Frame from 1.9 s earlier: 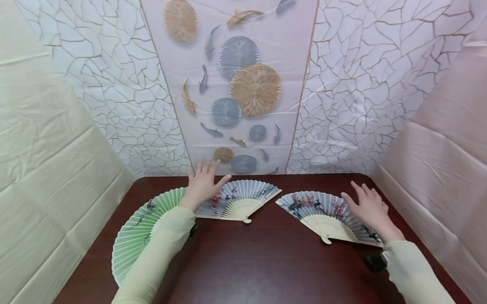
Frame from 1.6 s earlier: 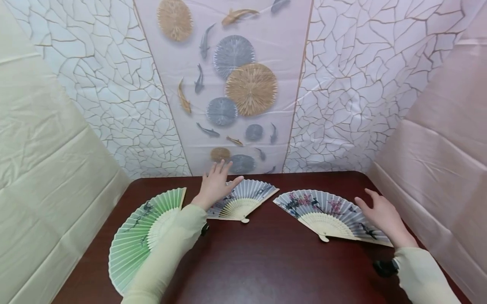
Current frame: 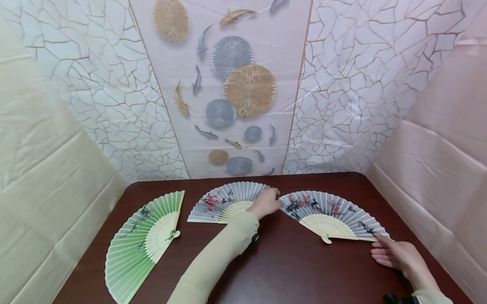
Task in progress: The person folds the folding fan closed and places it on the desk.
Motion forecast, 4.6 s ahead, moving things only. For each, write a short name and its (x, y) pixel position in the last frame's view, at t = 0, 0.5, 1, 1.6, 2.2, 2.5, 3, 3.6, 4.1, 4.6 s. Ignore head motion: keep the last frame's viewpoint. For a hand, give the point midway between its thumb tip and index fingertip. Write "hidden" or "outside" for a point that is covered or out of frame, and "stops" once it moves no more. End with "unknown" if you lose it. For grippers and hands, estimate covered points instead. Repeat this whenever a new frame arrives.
white folding fan with pink blossoms and birds: (329, 214) (329, 214) (332, 214) (337, 206) (340, 206) (340, 200) (337, 181) (326, 151) (307, 137) (288, 133)
left hand: (286, 198) (285, 209) (284, 208) (282, 205) (286, 195) (284, 187) (276, 169) (257, 150) (236, 146) (223, 147)
right hand: (377, 239) (378, 233) (382, 231) (389, 226) (395, 224) (396, 220) (392, 203) (389, 178) (370, 164) (353, 156)

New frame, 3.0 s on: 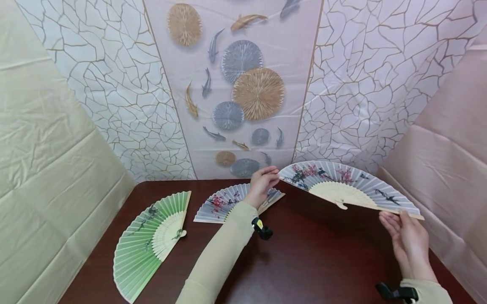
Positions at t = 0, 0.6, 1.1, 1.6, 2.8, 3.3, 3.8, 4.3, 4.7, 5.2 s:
white folding fan with pink blossoms and birds: (344, 184) (334, 154) (314, 139) (296, 135) (281, 136) (274, 141) (275, 141) (267, 145) (267, 149) (266, 153)
left hand: (282, 171) (265, 152) (244, 148) (231, 149) (230, 155) (225, 161) (224, 159) (217, 171) (222, 165) (222, 165)
right hand: (401, 208) (397, 182) (379, 168) (362, 159) (348, 160) (328, 165) (313, 170) (301, 171) (300, 171) (297, 173)

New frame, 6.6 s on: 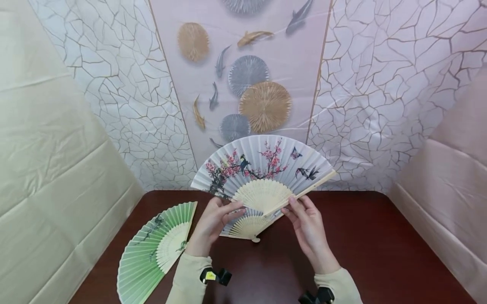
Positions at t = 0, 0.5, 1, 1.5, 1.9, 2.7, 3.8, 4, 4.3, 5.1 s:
white folding fan with pink blossoms and birds: (263, 174) (261, 177) (257, 173) (256, 169) (259, 166) (264, 164) (262, 164) (262, 165) (262, 166) (264, 170)
left hand: (244, 198) (256, 203) (253, 197) (249, 192) (252, 189) (256, 187) (254, 187) (254, 188) (254, 189) (258, 192)
right hand: (295, 194) (287, 196) (285, 193) (283, 192) (285, 190) (288, 186) (288, 185) (286, 185) stops

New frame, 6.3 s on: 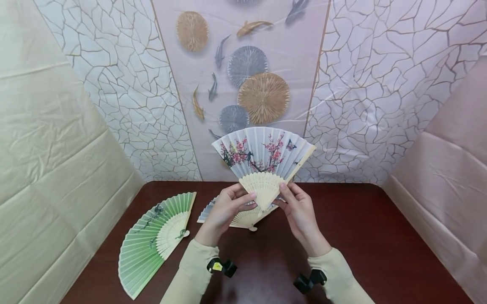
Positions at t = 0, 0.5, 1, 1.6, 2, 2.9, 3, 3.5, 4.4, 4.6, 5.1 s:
white folding fan with pink blossoms and birds: (263, 166) (263, 169) (261, 170) (262, 173) (260, 174) (261, 174) (261, 175) (263, 176) stops
left hand: (261, 188) (261, 189) (260, 191) (260, 192) (257, 194) (256, 192) (256, 193) (259, 192) (256, 194) stops
right hand: (283, 182) (285, 184) (282, 185) (280, 187) (278, 189) (278, 190) (278, 190) (278, 190) (276, 192) stops

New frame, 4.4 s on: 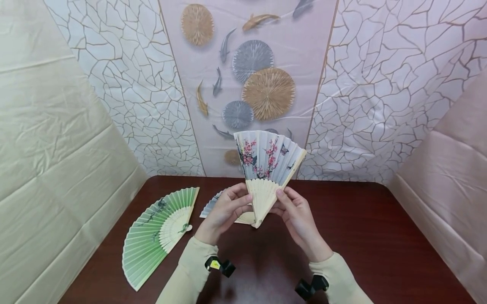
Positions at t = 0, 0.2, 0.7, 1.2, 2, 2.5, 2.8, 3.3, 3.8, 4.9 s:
white folding fan with pink blossoms and birds: (266, 174) (265, 175) (267, 176) (266, 176) (268, 179) (269, 180) (269, 181) stops
right hand: (280, 190) (279, 190) (277, 191) (275, 192) (275, 191) (275, 192) (275, 193) (274, 194) stops

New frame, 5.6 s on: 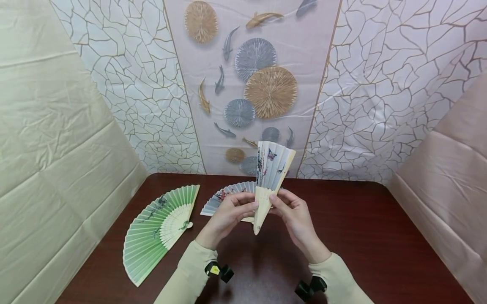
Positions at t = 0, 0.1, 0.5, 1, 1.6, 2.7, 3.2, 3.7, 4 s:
white folding fan with pink blossoms and birds: (269, 182) (268, 182) (269, 184) (269, 184) (268, 184) (269, 188) (272, 194) (276, 201) (281, 200)
left hand: (265, 200) (265, 200) (266, 200) (266, 201) (265, 201) (267, 204) (270, 208) (272, 215) (278, 214)
right hand: (274, 193) (274, 192) (274, 193) (274, 192) (277, 191) (280, 191) (285, 187) (296, 180) (302, 178)

